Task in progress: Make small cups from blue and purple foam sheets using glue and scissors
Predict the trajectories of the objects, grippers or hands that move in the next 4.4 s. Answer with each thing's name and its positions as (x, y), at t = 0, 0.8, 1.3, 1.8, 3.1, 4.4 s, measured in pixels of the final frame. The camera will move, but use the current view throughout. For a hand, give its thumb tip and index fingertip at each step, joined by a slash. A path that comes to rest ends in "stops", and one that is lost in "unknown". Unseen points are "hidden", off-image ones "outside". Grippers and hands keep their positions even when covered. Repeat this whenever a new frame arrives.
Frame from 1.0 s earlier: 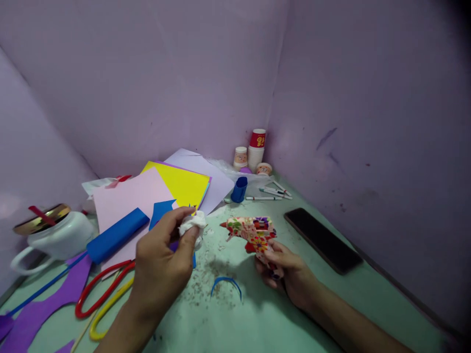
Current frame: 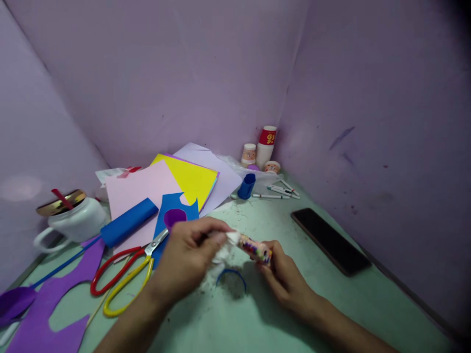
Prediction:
floral patterned glue gun: (254, 250) (260, 216) stops
crumpled white tissue: (223, 251) (167, 289) (30, 277) (57, 264) stops
purple foam cup: (175, 219) (175, 219) (175, 219) (175, 225) (192, 261) (212, 326)
blue foam cup: (247, 186) (247, 186) (247, 186) (247, 186) hidden (252, 326)
left hand: (223, 233)/(229, 234) (166, 268)/(170, 264) (23, 277)/(28, 270) (132, 256)/(139, 248) (204, 270)/(189, 248) (218, 351)/(212, 301)
right hand: (258, 262)/(256, 257) (263, 215)/(267, 221) (233, 233)/(232, 224) (168, 242)/(173, 209) unknown

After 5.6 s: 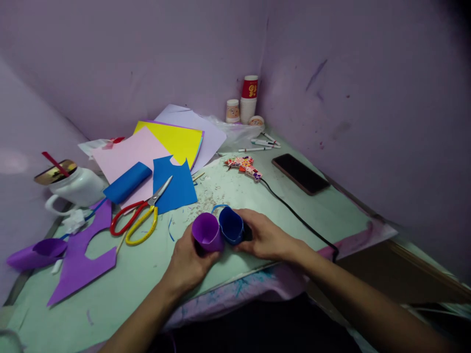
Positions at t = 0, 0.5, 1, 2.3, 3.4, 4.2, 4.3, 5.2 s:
purple foam cup: (207, 233) (210, 235) (210, 235) (198, 229) (160, 175) (165, 175) stops
blue foam cup: (232, 227) (238, 225) (238, 225) (240, 208) (208, 183) (202, 193) (198, 191) (206, 195)
left hand: (218, 246)/(209, 222) (217, 248)/(210, 222) (219, 247)/(211, 222) (214, 240)/(200, 227) (170, 172)/(147, 171) (195, 190)/(198, 194) (193, 190)/(197, 197) (205, 206)/(201, 190)
right hand: (234, 249)/(221, 220) (236, 247)/(233, 232) (237, 247)/(234, 232) (237, 228)/(230, 199) (207, 205)/(204, 179) (201, 222)/(203, 189) (200, 223)/(201, 186) (204, 205)/(198, 182)

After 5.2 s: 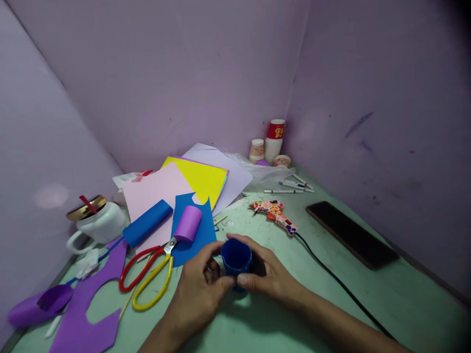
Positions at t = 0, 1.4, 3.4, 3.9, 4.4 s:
blue foam cup: (236, 261) (224, 261) (248, 256) (255, 245) (257, 246)
scissors with red and yellow handles: (161, 257) (161, 257) hidden (211, 249) (206, 256)
left hand: (233, 274)/(228, 245) (242, 275)/(233, 241) unknown
right hand: (237, 283)/(226, 238) (243, 270)/(229, 231) (242, 256)/(238, 243) (251, 246)/(246, 232) (253, 248)/(247, 233)

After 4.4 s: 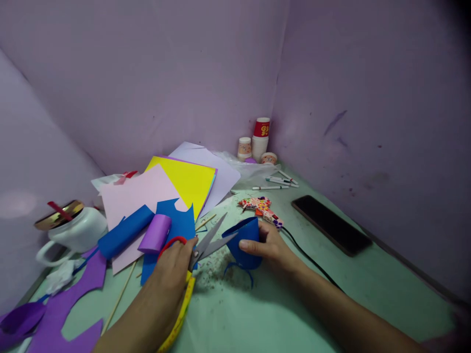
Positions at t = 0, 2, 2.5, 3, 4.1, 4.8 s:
blue foam cup: (244, 243) (246, 252) (243, 258) (243, 259) (240, 262) (241, 262)
scissors with red and yellow handles: (193, 258) (197, 268) (201, 267) (202, 267) (207, 274) (196, 258)
thin blue foam strip: hidden (232, 246) (230, 254) (232, 252) (228, 260) (226, 262)
left hand: (181, 272)/(197, 240) (181, 278)/(201, 256) (185, 277)/(205, 251) (185, 277)/(204, 255) (191, 285)/(212, 259) unknown
right hand: (239, 246)/(235, 231) (234, 256)/(232, 247) (229, 261)/(229, 255) (229, 261)/(228, 255) (223, 271)/(218, 265) (227, 269)/(219, 260)

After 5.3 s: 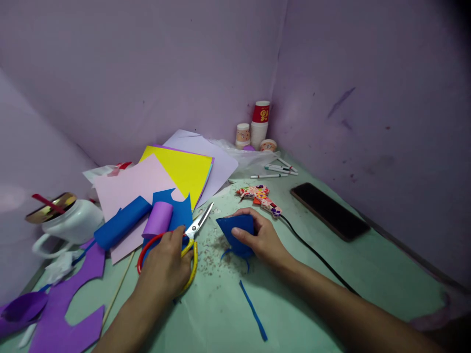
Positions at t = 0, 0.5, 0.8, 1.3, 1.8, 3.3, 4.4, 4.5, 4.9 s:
floral patterned glue gun: (258, 197) (258, 197) (258, 197) (258, 197) (258, 197) (258, 197) (258, 197) (259, 198) (274, 206)
blue foam cup: (238, 234) (247, 242) (243, 245) (244, 246) (248, 243) (250, 266) (239, 267) stops
left hand: (187, 245)/(185, 228) (227, 263)/(219, 226) (243, 262)/(237, 229) (241, 261)/(238, 237) (234, 267)/(233, 229) (240, 252)/(234, 235) (235, 245)/(227, 239) stops
right hand: (229, 233)/(232, 220) (256, 283)/(240, 217) (255, 279)/(235, 217) (248, 272)/(237, 227) (252, 271)/(242, 224) (243, 264)/(245, 242) (258, 207)/(269, 209) (257, 205)/(265, 210) (273, 230)/(271, 228)

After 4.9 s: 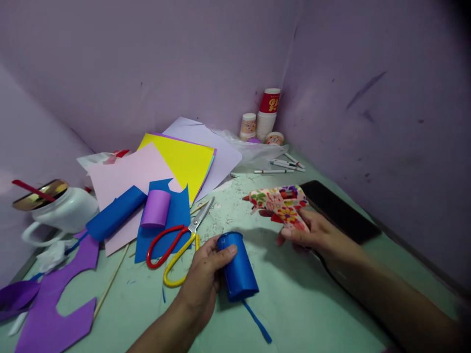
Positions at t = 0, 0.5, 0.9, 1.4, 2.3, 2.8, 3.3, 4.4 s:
floral patterned glue gun: (280, 204) (277, 236) (275, 236) (273, 237) (269, 242) (267, 244) (278, 238) (284, 210)
blue foam cup: (238, 265) (238, 265) (239, 265) (240, 266) (242, 270) (241, 269) (240, 267) (237, 276)
left hand: (236, 242)/(229, 234) (237, 242)/(230, 234) (239, 242)/(231, 234) (242, 244)/(232, 234) (247, 251)/(237, 238) (247, 247)/(237, 238) (243, 247)/(234, 238) (237, 244)/(233, 244)
right hand: (278, 230)/(275, 228) (285, 260)/(264, 238) (281, 257)/(264, 240) (279, 258)/(260, 238) (278, 256)/(258, 236) (282, 256)/(257, 237) (288, 253)/(265, 233) (285, 231)/(273, 220)

